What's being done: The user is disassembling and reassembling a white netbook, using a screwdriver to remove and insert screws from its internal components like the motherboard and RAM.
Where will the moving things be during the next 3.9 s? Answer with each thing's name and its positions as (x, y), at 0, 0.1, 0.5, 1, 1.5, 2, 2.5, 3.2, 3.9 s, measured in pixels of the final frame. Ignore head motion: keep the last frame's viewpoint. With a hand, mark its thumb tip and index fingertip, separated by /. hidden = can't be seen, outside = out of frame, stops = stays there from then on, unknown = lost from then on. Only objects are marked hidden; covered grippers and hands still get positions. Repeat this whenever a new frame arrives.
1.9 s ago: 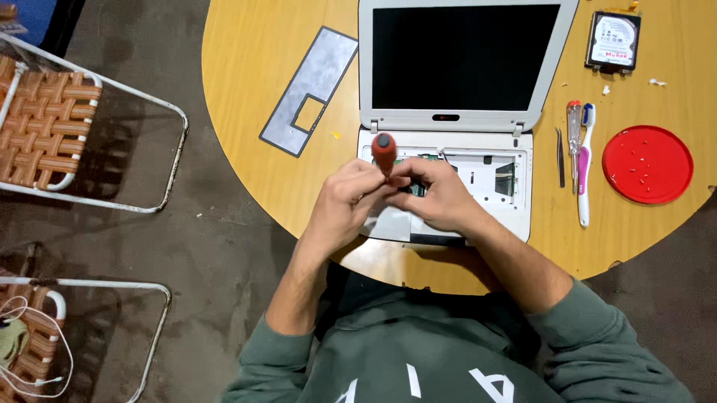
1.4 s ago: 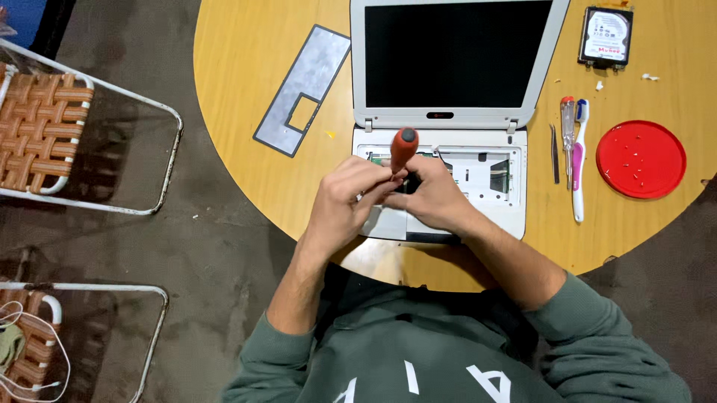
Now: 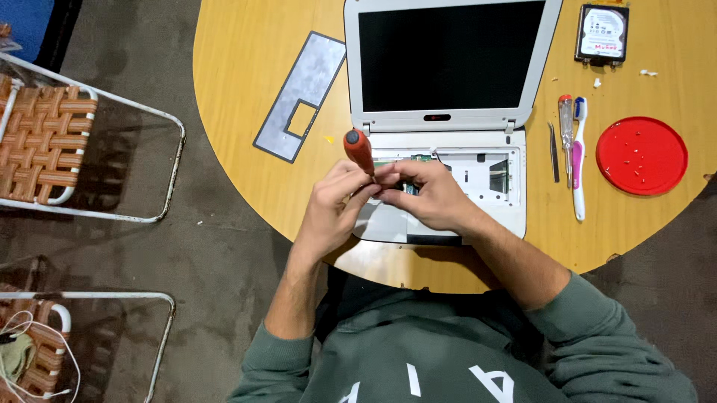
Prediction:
long screwdriver with orange-red handle: (362, 156) (363, 154) (387, 123) (443, 98) (461, 92) (454, 99) (465, 112) (449, 114) (457, 126)
left hand: (378, 186)/(384, 183) (386, 189)/(390, 158) (349, 176)/(353, 156) (390, 204)/(385, 192) (384, 199)/(381, 193) (383, 199)/(380, 196) (381, 198)/(376, 201) (381, 198)/(378, 198) (380, 194)/(377, 193)
right hand: (378, 194)/(373, 183) (381, 192)/(377, 187) (384, 189)/(375, 176) (398, 176)/(395, 160) (404, 171)/(406, 156) (400, 175)/(400, 159) (395, 180)/(401, 164) (395, 183)/(395, 164) (388, 178)/(388, 162)

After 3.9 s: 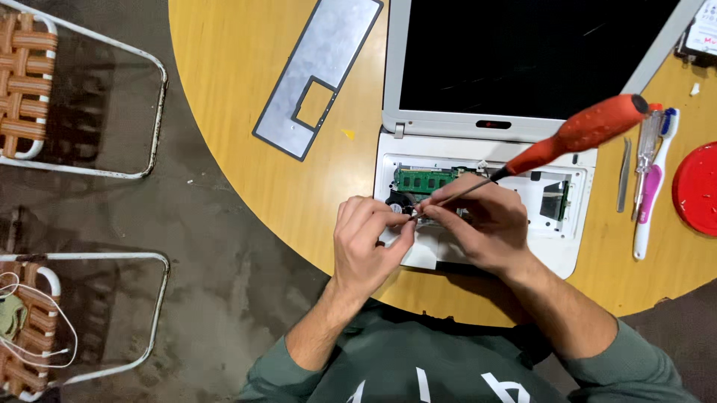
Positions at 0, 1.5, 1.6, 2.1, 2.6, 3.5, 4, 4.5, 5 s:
long screwdriver with orange-red handle: (529, 159) (569, 121) (536, 92) (501, 95) (478, 109) (412, 106) (371, 93) (375, 87) (401, 142)
tiny silver screw: (412, 217) hidden (398, 157) (389, 161) hidden hidden hidden hidden hidden
left hand: (410, 219)/(407, 221) (412, 228)/(395, 220) (410, 228)/(394, 222) (407, 227)/(392, 224) (407, 227)/(391, 225) (401, 153)/(408, 163) (399, 147)/(389, 161) (410, 149)/(382, 134) (425, 176)/(427, 192)
right hand: (426, 210)/(430, 193) (422, 159)/(441, 146) (415, 143)/(425, 128) (406, 147)/(410, 135) (393, 149)/(398, 141) (394, 163)/(400, 158) (394, 159)/(388, 159) (389, 157)/(391, 153) (390, 170)/(395, 172)

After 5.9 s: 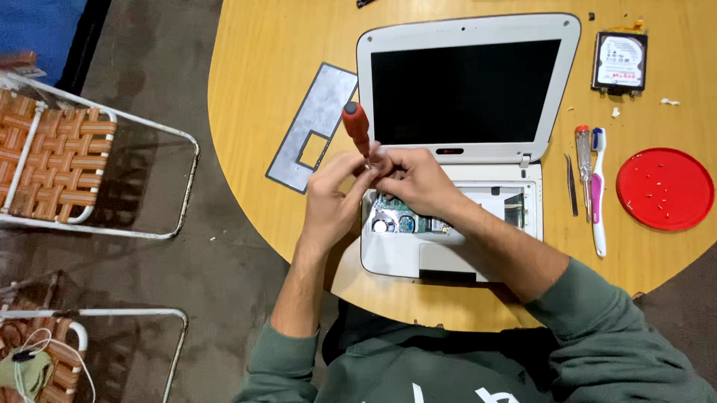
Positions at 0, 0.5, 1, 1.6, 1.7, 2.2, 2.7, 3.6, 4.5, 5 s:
long screwdriver with orange-red handle: (358, 131) (358, 138) (352, 148) (380, 147) (375, 144) (361, 147) (365, 130) (360, 115) outside outside
left hand: (377, 169)/(378, 160) (382, 155)/(385, 145) (367, 163)/(381, 152) (380, 162)/(387, 144) (395, 178)/(390, 145) (366, 160)/(378, 161) (387, 152)/(381, 144) (333, 180)/(341, 176) (554, 273)/(557, 269) (640, 370)/(636, 363)
right hand: (372, 183)/(374, 176) (364, 187)/(367, 175) (351, 122)/(320, 82) (380, 166)/(371, 131) (370, 167)/(366, 126) (349, 141)/(320, 132) (344, 156)/(355, 119) (353, 146)/(355, 107) (580, 273)/(576, 273) outside

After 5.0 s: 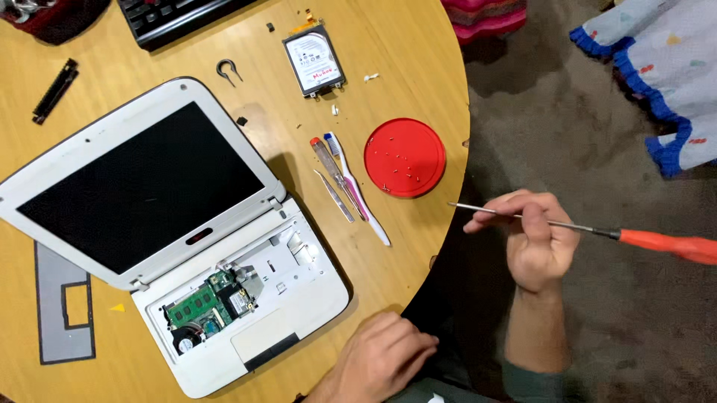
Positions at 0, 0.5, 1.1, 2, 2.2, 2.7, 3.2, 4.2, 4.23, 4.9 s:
long screwdriver with orange-red handle: (630, 237) (549, 209) (560, 200) (416, 244) (427, 246) (435, 238) (415, 272) (247, 367) (243, 362) (202, 319)
tiny silver screw: hidden (412, 172) (401, 181) (275, 286) (282, 282) (290, 279) (272, 298) outside outside (147, 368)
left hand: (437, 349)/(435, 341) (428, 329)/(430, 323) (389, 330)/(390, 324) (267, 290)/(268, 282) (277, 286)/(278, 279) (283, 281)/(282, 275) (275, 300)/(269, 294) outside/(193, 377) outside/(178, 372) (180, 379)/(155, 371)
right hand: (532, 208)/(504, 210) (475, 179)/(455, 182) (471, 179)/(455, 188) (354, 251)/(339, 266) (360, 251)/(344, 263) (371, 249)/(351, 261) (300, 307)/(301, 291) (221, 388)/(226, 376) (217, 380)/(219, 373) (172, 348)/(179, 343)

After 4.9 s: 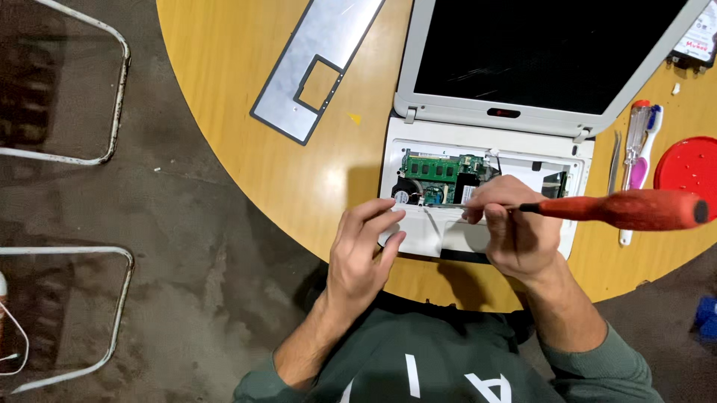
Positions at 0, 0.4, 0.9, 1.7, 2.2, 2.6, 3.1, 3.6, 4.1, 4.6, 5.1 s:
long screwdriver with orange-red handle: (566, 208) (549, 207) (500, 226) (465, 176) (481, 192) (498, 230) (479, 229) (485, 249) (507, 236) (528, 224) hidden
left hand: (400, 229)/(400, 210) (400, 229)/(399, 215) (423, 222)/(413, 193) (469, 215)/(475, 206) (477, 215)/(493, 200) (471, 234)/(436, 238) (485, 222)/(481, 219) (505, 252)/(481, 213) (464, 245)/(507, 214) (488, 211)/(507, 200) (469, 195)/(480, 194)
right hand: (489, 209)/(467, 205) (474, 206)/(458, 205) (439, 207)/(437, 212) (427, 207)/(448, 212) (445, 240)/(466, 195) (497, 267)/(519, 234) (508, 254)/(503, 236) (458, 264)/(516, 262) (487, 269)/(510, 261) (576, 295)/(514, 219) (489, 228)/(522, 212)

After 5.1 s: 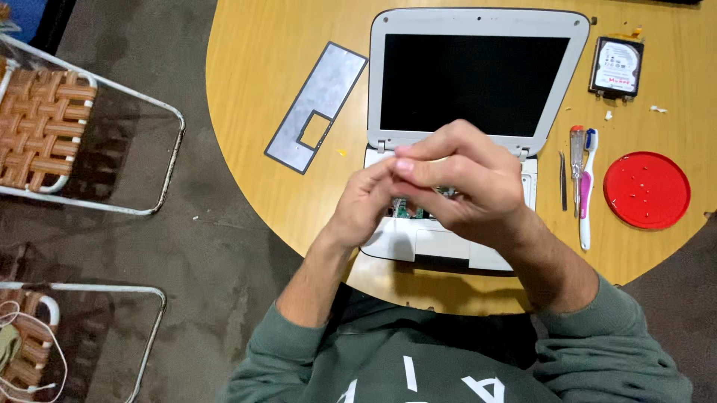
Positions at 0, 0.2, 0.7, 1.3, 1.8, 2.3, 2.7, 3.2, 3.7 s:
long screwdriver with orange-red handle: hidden hidden hidden hidden hidden hidden (434, 181) (651, 191) (591, 290)
left hand: (400, 182)/(416, 186) (412, 188)/(410, 189) (421, 174)/(423, 171) (382, 186)/(388, 182) (377, 191)/(386, 186) (419, 172)/(437, 165) (413, 187)/(435, 180) (374, 222)/(374, 203) (432, 221)/(438, 212)
right hand: (392, 186)/(404, 170) (367, 189)/(409, 178) (325, 238)/(355, 153) (303, 229)/(337, 131) (309, 269)/(324, 172) (314, 252)/(342, 156) (374, 181)/(382, 158) (673, 183)/(653, 182) (580, 291)/(605, 276)

